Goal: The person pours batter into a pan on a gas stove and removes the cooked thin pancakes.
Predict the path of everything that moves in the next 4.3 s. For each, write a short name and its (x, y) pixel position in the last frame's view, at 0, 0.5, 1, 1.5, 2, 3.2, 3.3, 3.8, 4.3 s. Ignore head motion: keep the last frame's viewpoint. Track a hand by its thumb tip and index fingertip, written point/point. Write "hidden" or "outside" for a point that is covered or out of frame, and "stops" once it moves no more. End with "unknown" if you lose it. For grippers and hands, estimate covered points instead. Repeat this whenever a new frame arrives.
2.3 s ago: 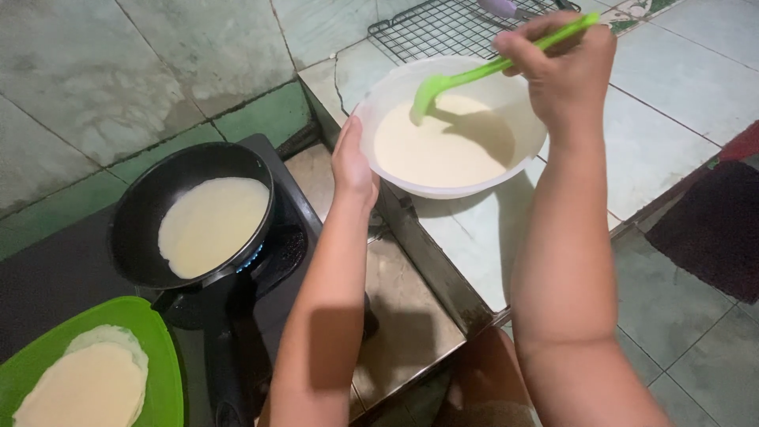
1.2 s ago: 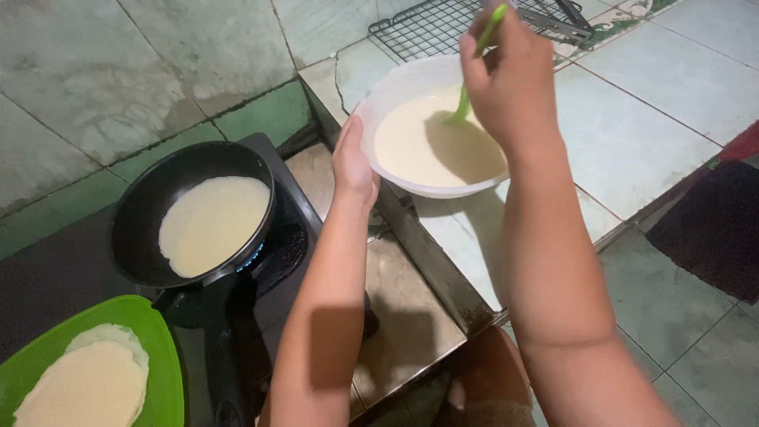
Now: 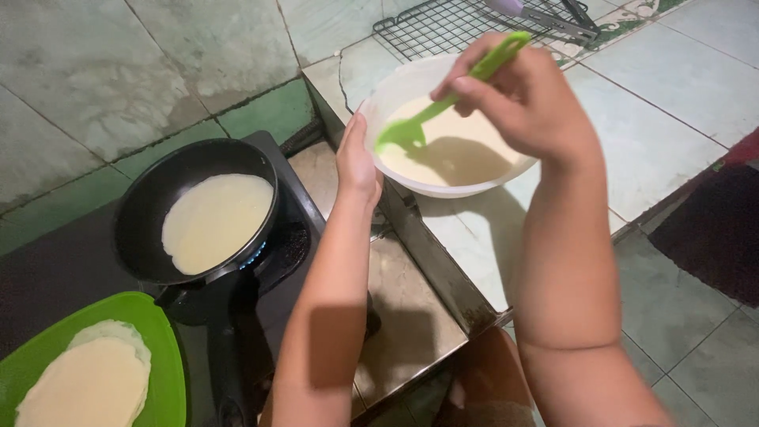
green plastic ladle: (444, 103) (491, 54) (422, 88) (463, 95) (517, 106) (546, 78) (544, 83) (541, 92) (540, 78)
right hand: (455, 83)/(455, 78) (514, 26)/(515, 16) (423, 84)/(421, 75) (495, 59)/(498, 58) (577, 20)/(559, 13) (644, 8)/(631, 3) outside/(630, 3) outside (565, 20)/(584, 9)

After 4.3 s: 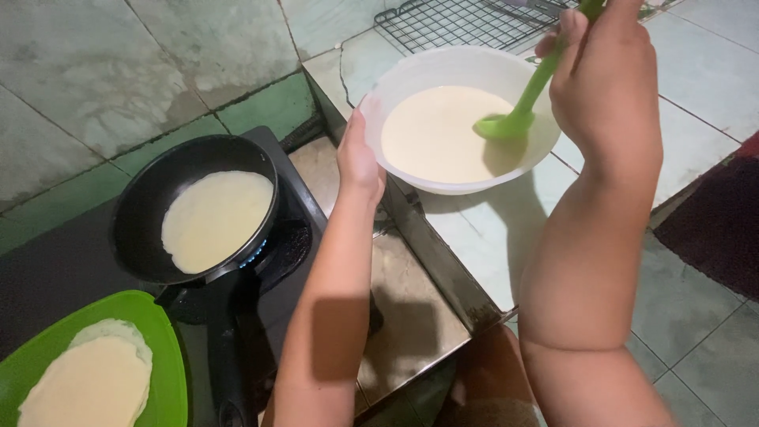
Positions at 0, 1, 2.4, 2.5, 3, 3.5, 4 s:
green plastic ladle: (543, 72) (507, 99) (520, 79) (527, 74) (473, 72) (515, 97) (485, 89)
left hand: (354, 111)/(375, 94) (356, 111)/(377, 94) (386, 133)/(376, 92) (386, 137)/(376, 92) (371, 139)/(375, 93) stops
right hand: (569, 12)/(589, 0) (524, 31)/(543, 18) (543, 28)/(541, 15) (556, 22)/(556, 13) (492, 43)/(489, 38) (557, 12)/(547, 33) (520, 24)/(513, 32)

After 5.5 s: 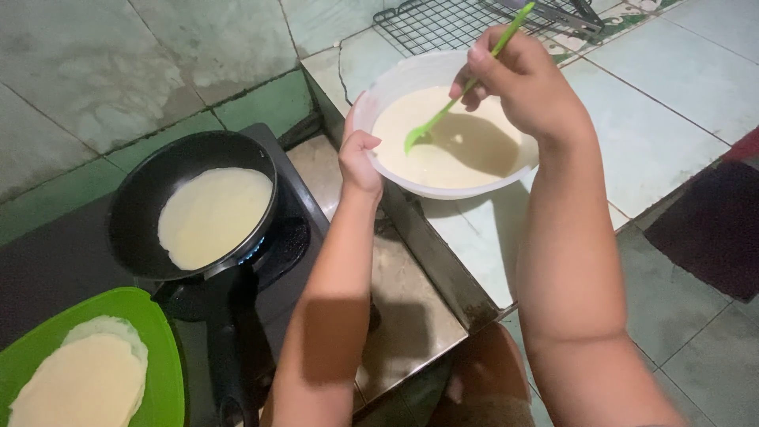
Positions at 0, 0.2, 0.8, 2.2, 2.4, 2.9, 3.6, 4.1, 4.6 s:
green plastic ladle: (463, 91) (458, 87) (467, 93) (498, 80) (499, 83) (457, 87) (473, 74) (470, 92) (520, 90)
right hand: (472, 51)/(475, 65) (472, 52)/(471, 65) (482, 52)/(471, 79) (494, 32)/(506, 43) (485, 31)/(495, 47) (456, 43)/(453, 72) (471, 37)/(471, 55) (484, 45)/(471, 74) (563, 8)/(550, 20)

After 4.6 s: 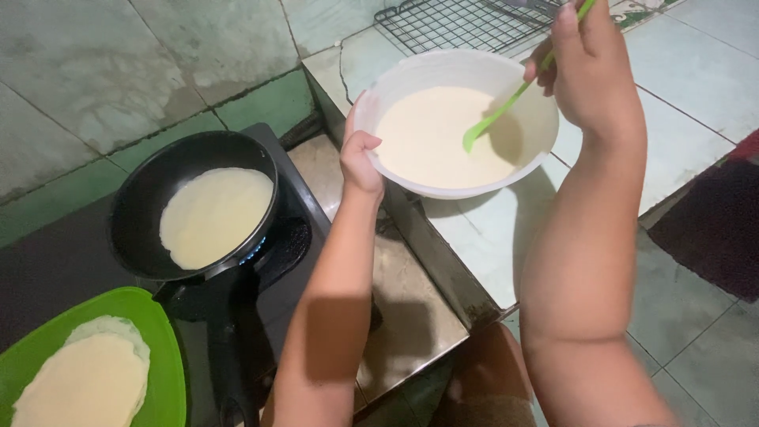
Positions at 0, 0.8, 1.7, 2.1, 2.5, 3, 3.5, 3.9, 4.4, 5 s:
green plastic ladle: (522, 90) (492, 70) (463, 78) (512, 70) (474, 74) (510, 97) (475, 79) (508, 63) (463, 80) (497, 61)
right hand: (566, 8)/(552, 20) (500, 29)/(512, 22) (466, 40)/(472, 49) (529, 12)/(530, 24) (489, 33)/(484, 48) (545, 17)/(530, 33) (500, 33)/(498, 39) (501, 19)/(505, 15) (462, 45)/(464, 58) (505, 25)/(501, 37)

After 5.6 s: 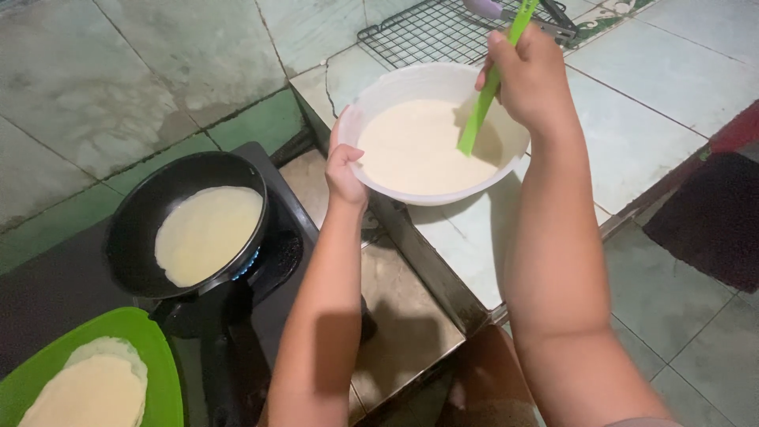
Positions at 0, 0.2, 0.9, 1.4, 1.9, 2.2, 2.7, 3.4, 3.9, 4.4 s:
green plastic ladle: (489, 90) (487, 79) (484, 88) (448, 90) (477, 83) (452, 82) (468, 92) (472, 81) (438, 93) (496, 101)
right hand: (494, 34)/(491, 55) (497, 25)/(495, 40) (486, 37)/(482, 59) (455, 55)/(450, 74) (484, 38)/(479, 54) (450, 61)/(451, 70) (452, 53)/(460, 78) (471, 40)/(473, 57) (447, 60)/(440, 76) (516, 33)/(508, 57)

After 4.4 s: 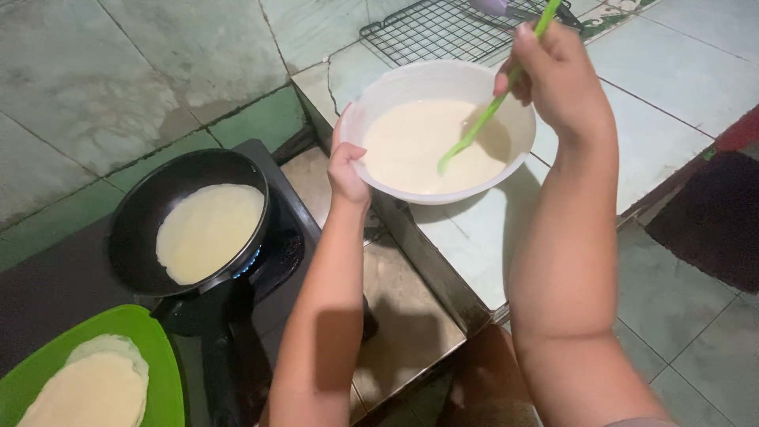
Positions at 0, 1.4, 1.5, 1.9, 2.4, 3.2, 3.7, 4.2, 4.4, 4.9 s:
green plastic ladle: (499, 97) (483, 77) (487, 62) (530, 17) (456, 79) (482, 97) (482, 72) (487, 82) (492, 52) (591, 14)
right hand: (519, 28)/(511, 52) (527, 8)/(512, 33) outside/(524, 15) (614, 8)/outside (463, 40)/(459, 58) (499, 33)/(494, 54) (496, 28)/(496, 43) (537, 16)/(521, 37) outside/(531, 17) (640, 21)/outside

